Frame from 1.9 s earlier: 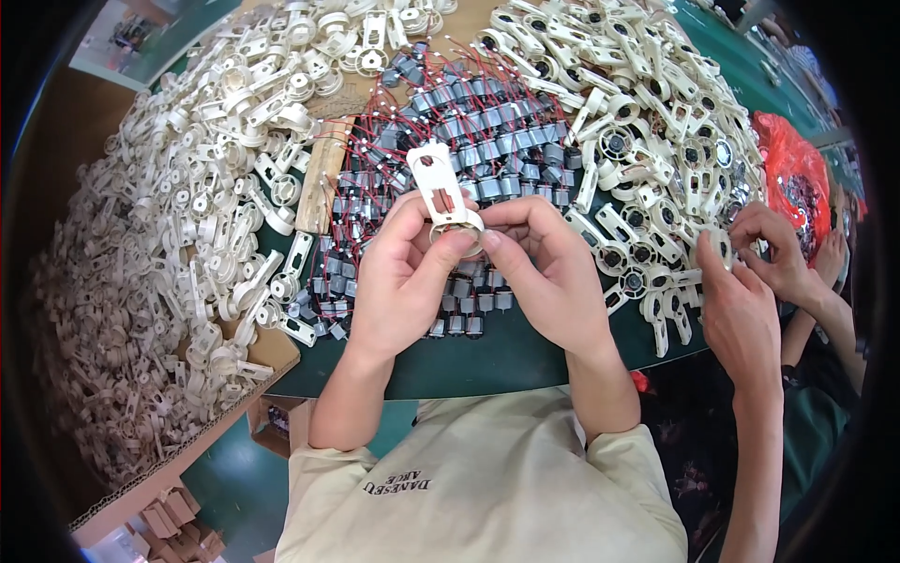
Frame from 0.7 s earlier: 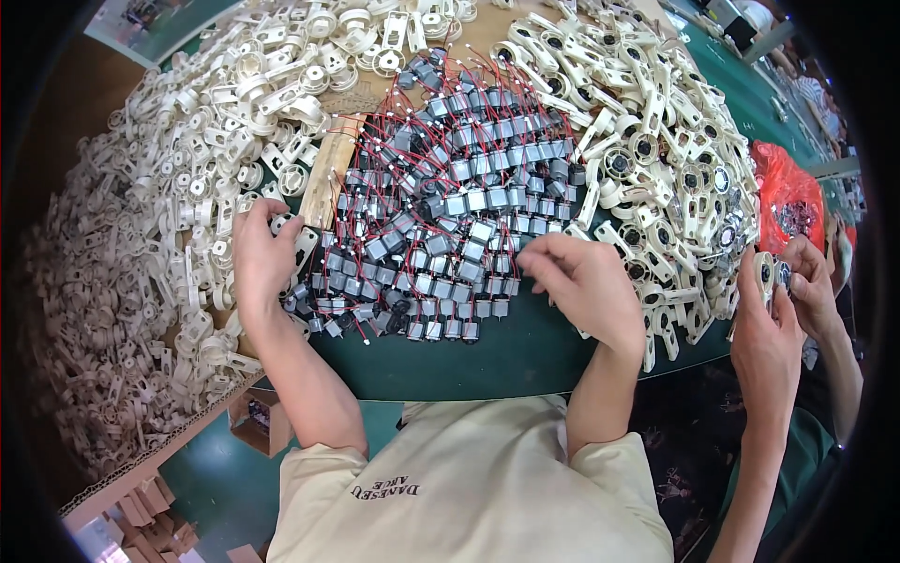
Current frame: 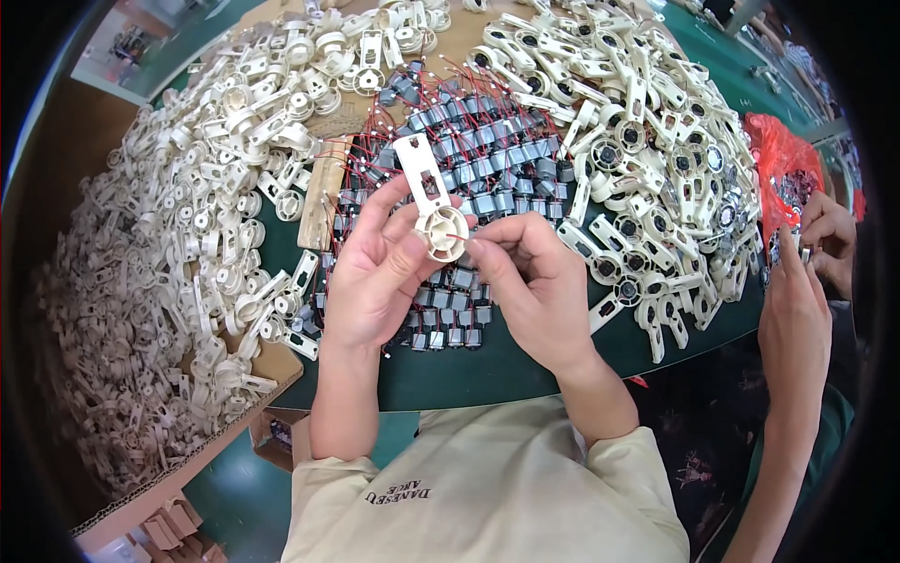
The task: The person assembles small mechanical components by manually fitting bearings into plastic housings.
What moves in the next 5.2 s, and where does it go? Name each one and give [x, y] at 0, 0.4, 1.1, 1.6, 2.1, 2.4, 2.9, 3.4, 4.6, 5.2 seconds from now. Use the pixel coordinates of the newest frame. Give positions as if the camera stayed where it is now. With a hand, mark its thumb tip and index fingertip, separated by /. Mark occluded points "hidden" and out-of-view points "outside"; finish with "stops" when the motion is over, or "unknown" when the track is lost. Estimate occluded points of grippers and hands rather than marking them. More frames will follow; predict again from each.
white plastic housing: [430, 201] [445, 207] [441, 227] [454, 226] [414, 212] [416, 222] [461, 208] [490, 214] [473, 214] [640, 128]
small motor with red wires: [475, 239] [479, 245] [483, 256] [479, 248] [468, 242] [455, 250] [473, 241] [488, 245] [484, 252] hidden
left hand: [415, 232]/[415, 179] [453, 254]/[442, 217] [450, 261]/[428, 199] [453, 257]/[455, 223] [455, 253]/[447, 207] [447, 251]/[447, 218] [462, 260]/[458, 215] [476, 263]/[471, 225] [467, 269]/[465, 241] [297, 201]/[283, 207]
right hand: [476, 250]/[478, 240] [481, 246]/[487, 230] [476, 278]/[476, 244] [479, 267]/[482, 237] [485, 262]/[486, 231] [479, 262]/[474, 227] [490, 241]/[484, 214] [485, 244]/[491, 219] [484, 253]/[486, 230] [519, 238]/[522, 237]

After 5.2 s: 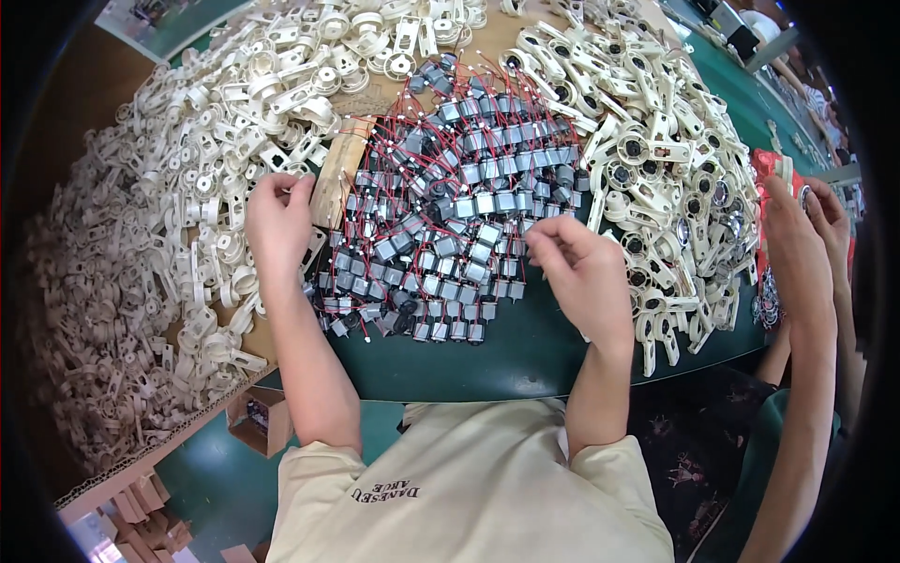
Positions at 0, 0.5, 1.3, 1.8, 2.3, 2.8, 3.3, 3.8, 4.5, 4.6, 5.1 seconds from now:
white plastic housing: [285, 189] [346, 171] [373, 171] [419, 180] [433, 184] [449, 188] [441, 186] [417, 174] [484, 198] [458, 202] [482, 206]
small motor with red wires: hidden [486, 277] [468, 305] [484, 262] [488, 261] [508, 254] [507, 257] [487, 254] [488, 242] [472, 240] [484, 244]
left hand: [307, 178]/[291, 182] [371, 181]/[353, 176] [378, 191]/[397, 157] [391, 204]/[426, 181] [408, 213]/[433, 178] [429, 215]/[432, 173] [428, 211]/[425, 186] [413, 201]/[405, 162] [476, 255]/[474, 217] [476, 252]/[473, 209] [482, 254]/[490, 216]
right hand: [534, 241]/[536, 240] [485, 291]/[488, 271] [468, 326]/[467, 294] [480, 291]/[491, 247] [483, 287]/[497, 246] [497, 273]/[509, 233] [499, 273]/[498, 234] [492, 273]/[494, 239] [493, 264]/[509, 236] [494, 264]/[505, 235] [506, 248]/[505, 234]

